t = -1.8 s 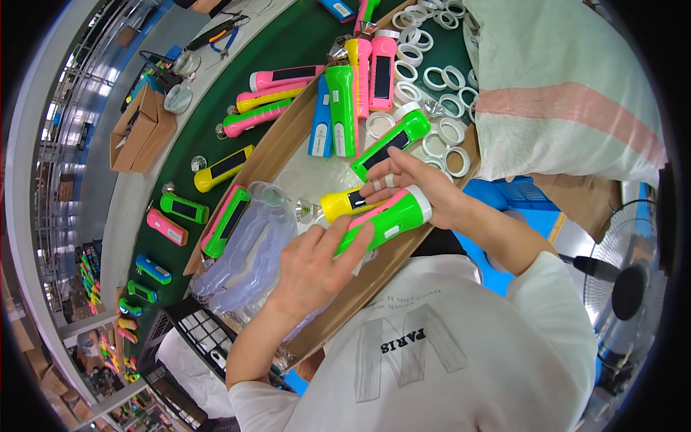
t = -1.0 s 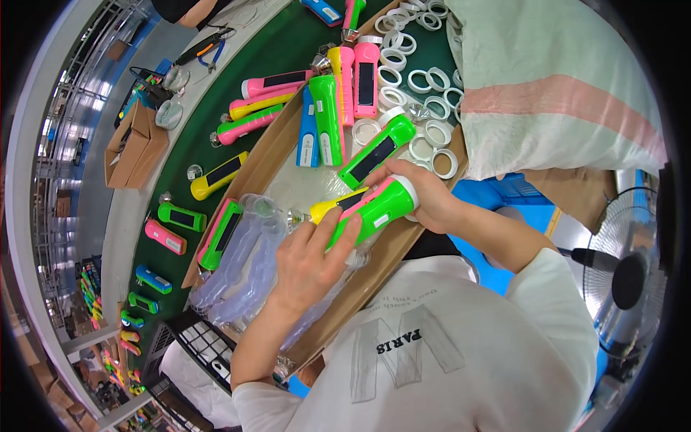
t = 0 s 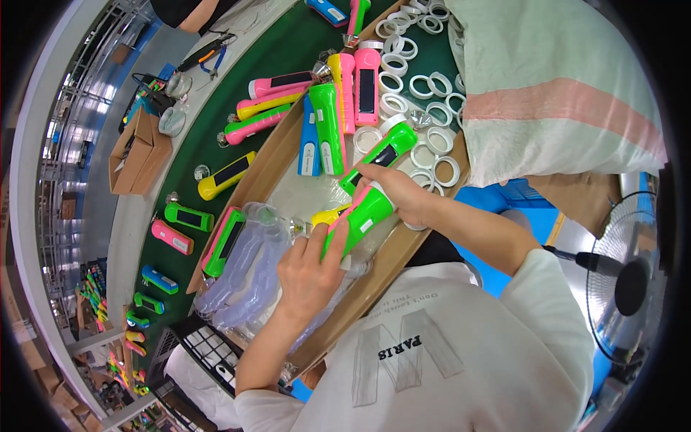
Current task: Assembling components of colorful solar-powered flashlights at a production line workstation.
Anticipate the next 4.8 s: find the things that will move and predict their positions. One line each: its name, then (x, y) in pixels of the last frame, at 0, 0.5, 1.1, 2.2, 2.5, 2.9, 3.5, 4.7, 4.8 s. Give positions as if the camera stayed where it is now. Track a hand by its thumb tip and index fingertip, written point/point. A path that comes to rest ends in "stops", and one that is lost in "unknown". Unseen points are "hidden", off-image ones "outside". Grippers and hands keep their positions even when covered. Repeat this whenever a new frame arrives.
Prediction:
green and pink flashlight with white rim: (357, 221) (350, 220) (361, 311) (386, 211) (394, 227) (371, 327) (360, 241) (334, 186) (263, 147)
left hand: (333, 256)/(341, 218) (338, 260)/(338, 221) (354, 324)/(361, 275) (357, 250)/(364, 208) (374, 262)/(363, 218) (355, 347)/(383, 299) (326, 248)/(375, 245) (349, 222)/(317, 190) (287, 178)/(259, 157)
right hand: (356, 162)/(351, 185) (375, 172)/(355, 181) (408, 329)/(371, 301) (395, 162)/(381, 184) (410, 187)/(389, 193) (418, 353)/(423, 345) (392, 159)/(355, 158) (384, 171)/(388, 152) (396, 171)/(407, 153)

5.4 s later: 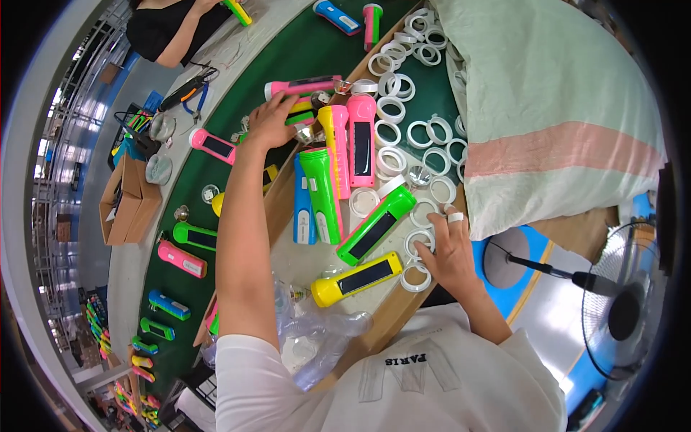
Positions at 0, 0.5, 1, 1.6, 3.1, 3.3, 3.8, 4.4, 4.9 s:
pink and green flashlight: (294, 118) (235, 164) (268, 213) stops
pink and yellow flashlight: (299, 105) (230, 140) (302, 214) stops
yellow and green flashlight: (240, 192) (240, 192) (240, 192) (240, 192) (300, 309) (287, 347) (324, 364) (348, 328) (337, 309)
white plastic ring: (420, 244) (418, 246) (401, 243) (341, 271) hidden (350, 289) (367, 313) (364, 296) (361, 282)
left hand: (293, 130)/(294, 96) (237, 178)/(220, 142) (268, 236)/(259, 213) (271, 272)/(274, 257) (328, 355)/(338, 289) (329, 352)/(305, 304) (336, 392)/(303, 332) (335, 347)/(329, 329) (309, 332)/(313, 316)
right hand: (423, 242)/(431, 217) (420, 237)/(427, 228) (409, 241)/(392, 232) (356, 242)/(332, 258) (346, 273)/(324, 281) (348, 271)/(328, 271) (348, 332)/(337, 305) (355, 282)/(335, 281) (367, 261)/(342, 259)

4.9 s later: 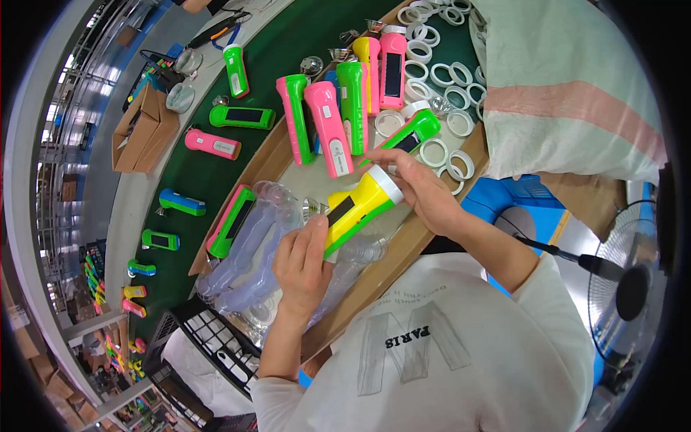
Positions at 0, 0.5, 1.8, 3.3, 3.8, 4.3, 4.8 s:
yellow and green flashlight: (358, 208) (355, 222) (377, 218) (367, 223) (218, 152) (309, 44) (309, 44)
white plastic ring: (385, 184) hidden (385, 175) (377, 180) (329, 121) (280, 69) (280, 69)
white plastic ring: (433, 152) (433, 152) (433, 152) (433, 152) (433, 153) (412, 155) (380, 191)
left hand: (320, 247)/(330, 219) (345, 267)/(340, 228) (379, 250)/(363, 218) (387, 251)/(360, 221) (237, 179)/(242, 163) (337, 236)/(331, 219) (320, 234)/(322, 217)
right hand: (393, 160)/(365, 165) (378, 177)/(363, 179) (389, 170)/(379, 160) (365, 192)/(369, 173) (433, 171)/(438, 157) (413, 174)/(421, 172) (395, 179)/(381, 188)

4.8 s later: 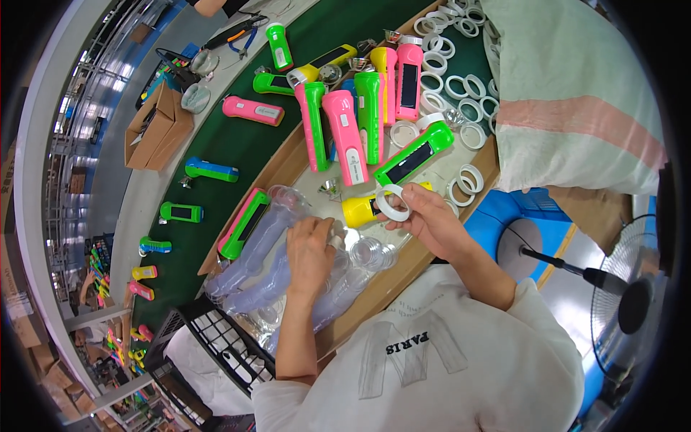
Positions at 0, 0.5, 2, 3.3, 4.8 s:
green and yellow flashlight: (275, 83) (275, 83) (341, 271) (367, 244) (392, 245)
white plastic ring: (393, 202) (369, 213) (379, 196) (388, 210) (424, 214)
left hand: (332, 242)/(334, 225) (334, 225)/(331, 220) (329, 315)/(330, 262) (338, 295)/(351, 244) (373, 284)/(385, 234)
right hand: (407, 190)/(394, 199) (385, 194)/(366, 204) (396, 176)/(363, 183) (397, 207)/(375, 187) (420, 199)/(394, 199)

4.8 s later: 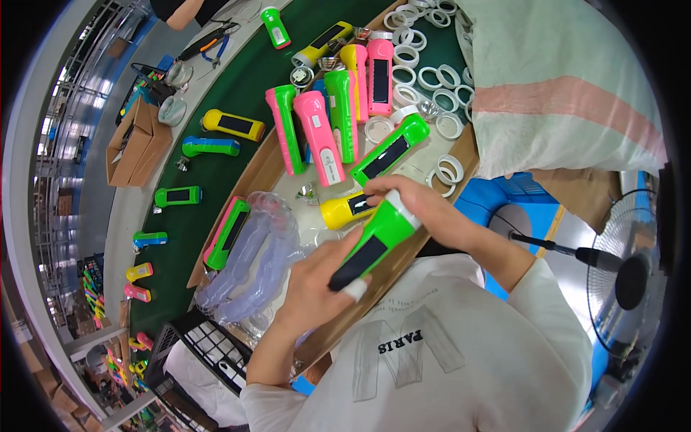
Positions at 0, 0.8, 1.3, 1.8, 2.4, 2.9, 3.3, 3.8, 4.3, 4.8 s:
green and yellow flashlight: (374, 243) (380, 239) (336, 236) (357, 234) (377, 235) (251, 172) (362, 228) (378, 248) (205, 185) (195, 176)
white plastic ring: (404, 210) (400, 198) (338, 183) (361, 193) (386, 201) (248, 133) (371, 187) (385, 205) (198, 151) (177, 151)
white plastic ring: hidden hidden hidden hidden hidden (442, 181) (442, 181) (442, 181) (442, 181) (423, 168)
left hand: (359, 283)/(366, 232) (375, 269)/(372, 226) (327, 254)/(336, 235) (369, 266)/(364, 236) (387, 269)/(367, 239) (281, 208)/(253, 182) (384, 277)/(362, 235) (394, 300)/(390, 256) (239, 207)/(208, 191) (325, 244)/(317, 225)
right hand: (400, 194)/(374, 195) (409, 170)/(377, 181) (382, 190)/(370, 174) (385, 188)/(354, 173) (375, 216)/(381, 193) (372, 214)/(373, 199) (362, 189)/(354, 168) (397, 215)/(391, 200) (440, 173)/(452, 159) (422, 180)/(427, 175)

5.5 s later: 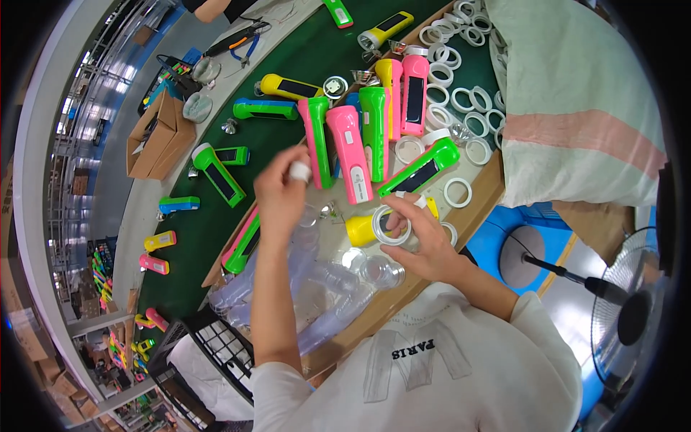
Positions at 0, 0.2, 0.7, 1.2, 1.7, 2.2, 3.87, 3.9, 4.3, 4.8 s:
pink and yellow flashlight: (290, 89) (283, 90) (265, 121) (320, 252) (360, 274) (363, 290) (398, 293) (397, 303) (392, 269) (291, 209)
blue and green flashlight: (265, 109) (265, 109) (234, 135) (270, 124) stops
white plastic ring: (392, 225) (385, 233) (399, 215) (398, 214) (394, 232) (409, 249) (397, 244) (399, 249) (404, 234) (286, 155)
left hand: (303, 163)/(304, 151) (292, 84)/(284, 77) (278, 124)/(268, 118) (309, 291)/(302, 260) (307, 301)/(329, 275) (339, 311)/(345, 279) (408, 320)/(394, 277) (406, 333)/(404, 288) (397, 288)/(377, 255) (294, 230)/(307, 203)
right hand: (385, 252)/(382, 201) (386, 257)/(378, 209) (392, 243)/(397, 189) (391, 245)/(402, 187) (392, 263)/(394, 212) (406, 282)/(404, 245) (394, 249)/(389, 236) (399, 253)/(394, 243) (396, 245)/(405, 231) (441, 197)/(452, 185)

